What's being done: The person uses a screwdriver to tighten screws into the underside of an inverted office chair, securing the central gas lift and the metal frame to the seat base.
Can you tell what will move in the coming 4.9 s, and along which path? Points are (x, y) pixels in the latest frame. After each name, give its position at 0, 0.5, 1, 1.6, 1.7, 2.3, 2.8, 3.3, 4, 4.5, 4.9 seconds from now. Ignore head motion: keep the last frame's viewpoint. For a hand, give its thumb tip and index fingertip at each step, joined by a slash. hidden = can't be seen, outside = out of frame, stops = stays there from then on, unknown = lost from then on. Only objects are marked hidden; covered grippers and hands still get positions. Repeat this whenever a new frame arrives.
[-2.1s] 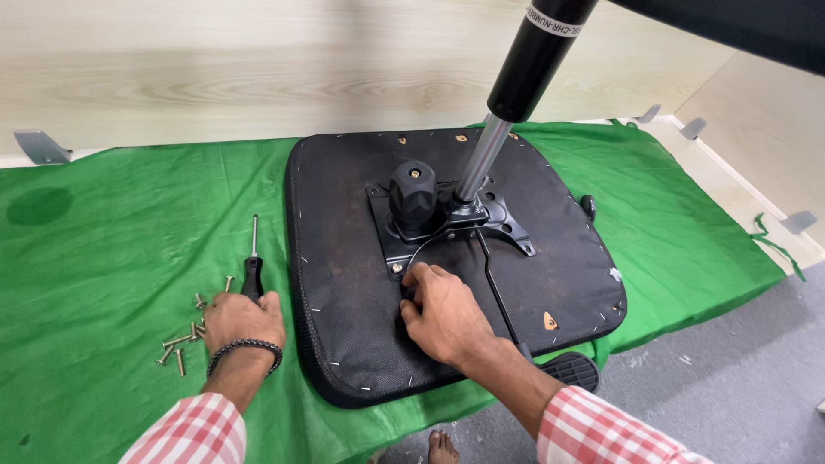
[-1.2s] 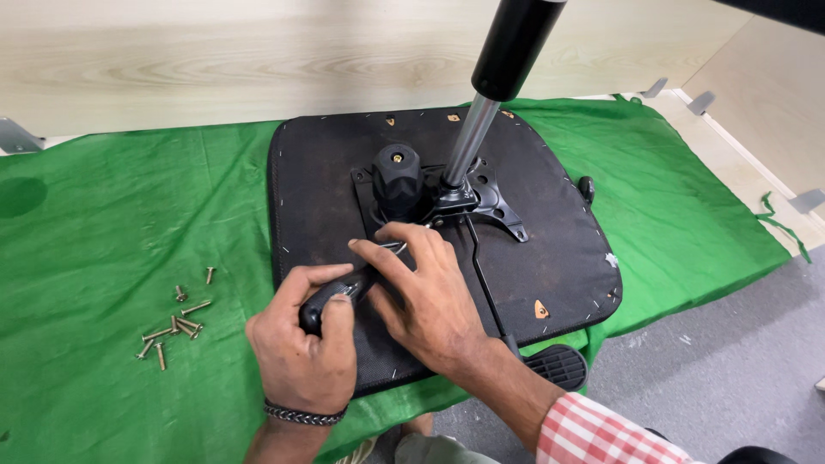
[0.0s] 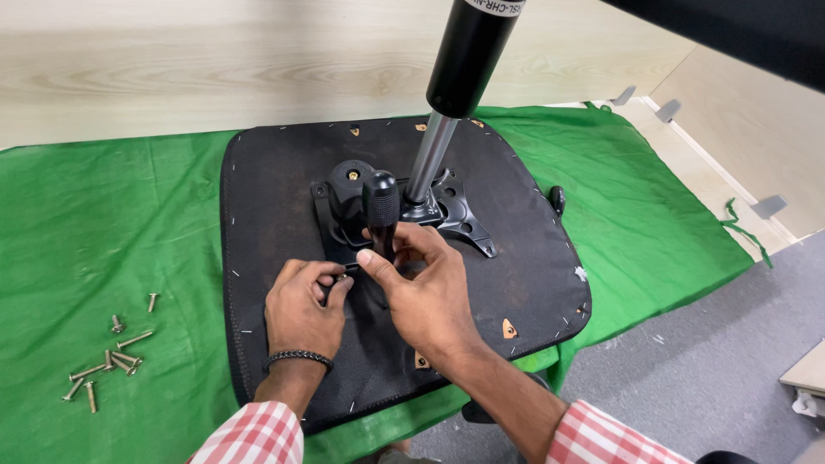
black-handled screwdriver: (383, 227) (405, 243) (401, 247) (371, 229) (357, 225) (367, 205) (349, 209) (343, 206) (344, 204) (360, 220) (345, 211)
right hand: (362, 256)/(373, 239) (383, 255)/(390, 238) (376, 264)/(380, 240) (346, 249)/(355, 230) (332, 252)/(348, 240) (338, 231)/(336, 207) (314, 248)/(353, 235) (328, 244)/(329, 229) (329, 243)/(329, 221) (330, 246)/(327, 212) (330, 247)/(330, 226)

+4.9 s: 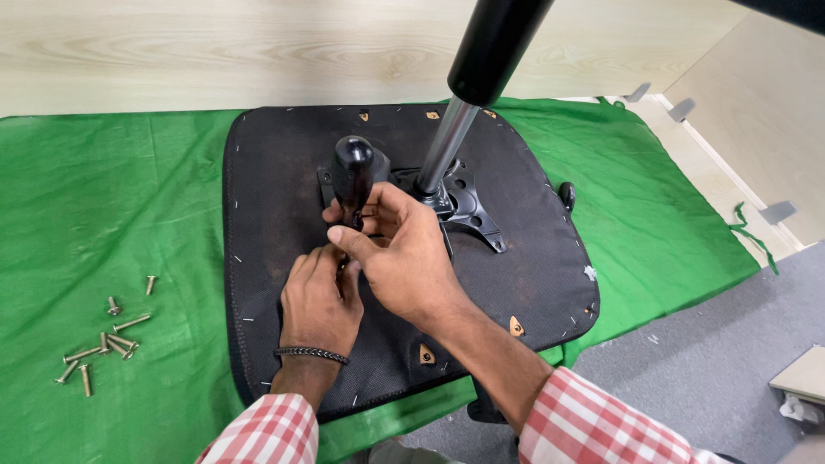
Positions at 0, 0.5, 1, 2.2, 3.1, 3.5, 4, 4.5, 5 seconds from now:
black-handled screwdriver: (353, 197) (385, 215) (362, 216) (367, 212) (361, 208) (380, 209) (369, 205) (360, 201) (376, 211)
right hand: (336, 234)/(337, 212) (337, 239)/(338, 216) (330, 244)/(342, 231) (340, 244)/(331, 222) (346, 244)/(340, 211) (341, 236)/(359, 231) (341, 233)/(341, 220) (338, 235)/(329, 213) (329, 235)/(342, 242)

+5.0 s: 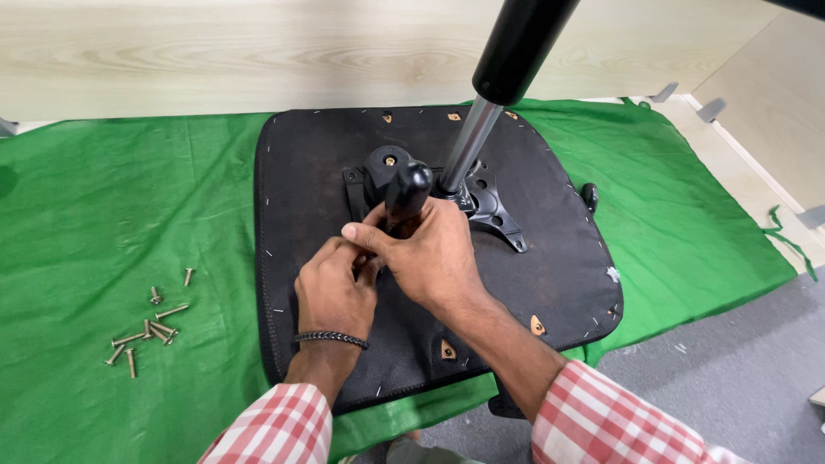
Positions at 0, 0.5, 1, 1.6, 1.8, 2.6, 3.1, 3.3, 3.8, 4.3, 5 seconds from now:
black-handled screwdriver: (400, 211) (383, 206) (389, 208) (397, 203) (379, 205) (389, 203) (389, 200) (387, 201) (387, 203) (392, 202) (383, 201)
right hand: (354, 234)/(366, 242) (362, 230)/(363, 216) (358, 233)/(356, 212) (363, 227)/(370, 202) (365, 234)/(352, 202) (381, 233)/(368, 201) (366, 233)/(376, 212) (365, 230)/(379, 211) (377, 234)/(367, 203) (376, 229)/(375, 205) (367, 232)/(361, 191)

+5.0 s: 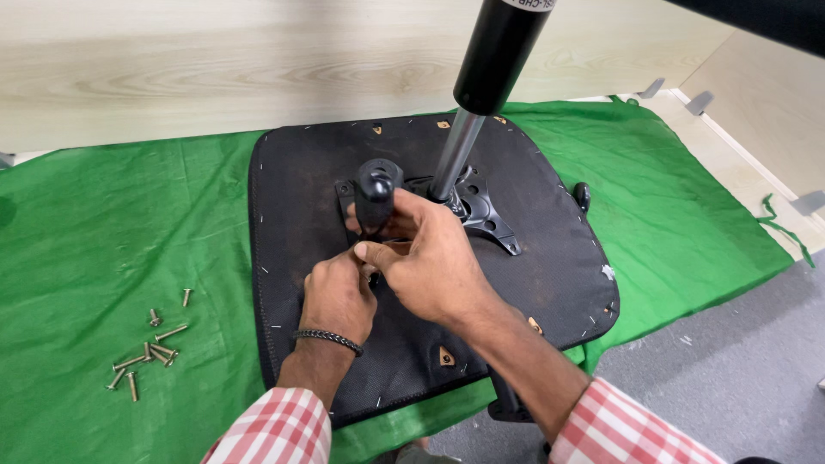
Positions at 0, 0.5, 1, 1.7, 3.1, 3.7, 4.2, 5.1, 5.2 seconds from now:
black-handled screwdriver: (373, 217) (379, 218) (390, 218) (380, 217) (385, 208) (388, 214) (392, 218) (421, 234) (425, 241)
left hand: (366, 269)/(370, 260) (374, 268)/(372, 266) (387, 261)/(381, 260) (381, 256)/(375, 265) (380, 260)/(383, 260) (390, 257)/(380, 256) (397, 260)/(385, 246) (393, 268)/(392, 266) (390, 272)/(387, 267)
right hand: (358, 249)/(350, 208) (369, 246)/(359, 219) (370, 240)/(378, 215) (365, 235)/(349, 166) (376, 226)/(361, 164) (374, 232)/(376, 164) (380, 230)/(385, 168) (396, 236)/(419, 221) (403, 233)/(425, 221)

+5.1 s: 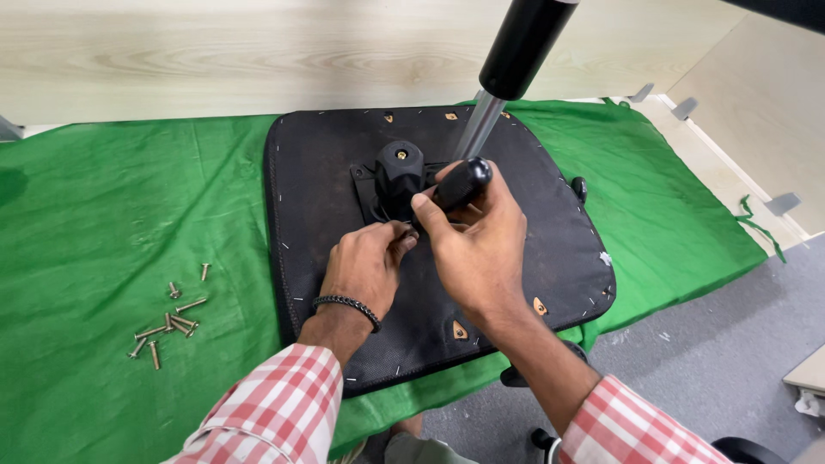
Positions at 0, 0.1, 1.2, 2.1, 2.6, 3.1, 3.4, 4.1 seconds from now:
black-handled screwdriver: (445, 197) (449, 203) (382, 290) (382, 292) (382, 223) (399, 195) (406, 176) (405, 109)
short silver screw: (205, 271) (205, 271) (205, 271) (260, 217) (328, 173) (357, 167) (361, 156) (365, 156)
left hand: (410, 236)/(407, 235) (407, 239)/(403, 236) (223, 273)/(203, 260) (266, 230)/(265, 215) (332, 183)/(326, 168) (357, 175)/(351, 165) (359, 163)/(354, 157) (363, 163)/(359, 162)
right hand: (421, 199)/(443, 185) (429, 195)/(450, 185) (390, 280)/(401, 282) (389, 279)/(396, 281) (369, 222)/(392, 202) (376, 206)/(400, 173) (385, 182)/(413, 146) (394, 116)/(417, 79)

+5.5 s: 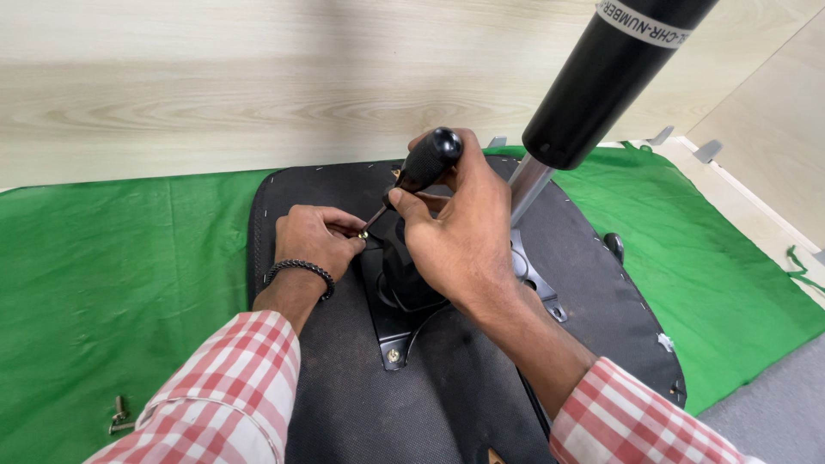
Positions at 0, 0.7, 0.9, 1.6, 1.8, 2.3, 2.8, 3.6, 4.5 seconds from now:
black-handled screwdriver: (406, 184) (404, 169) (399, 171) (387, 178) (391, 180) (397, 172) (388, 174) (402, 172) (385, 167)
right hand: (398, 193)/(421, 149) (397, 175)/(420, 144) (379, 178)/(413, 144) (355, 189)/(386, 168) (353, 190)/(388, 189) (382, 187)/(388, 148) (359, 191)/(387, 172) (370, 181)/(373, 176) (370, 189)/(379, 160)

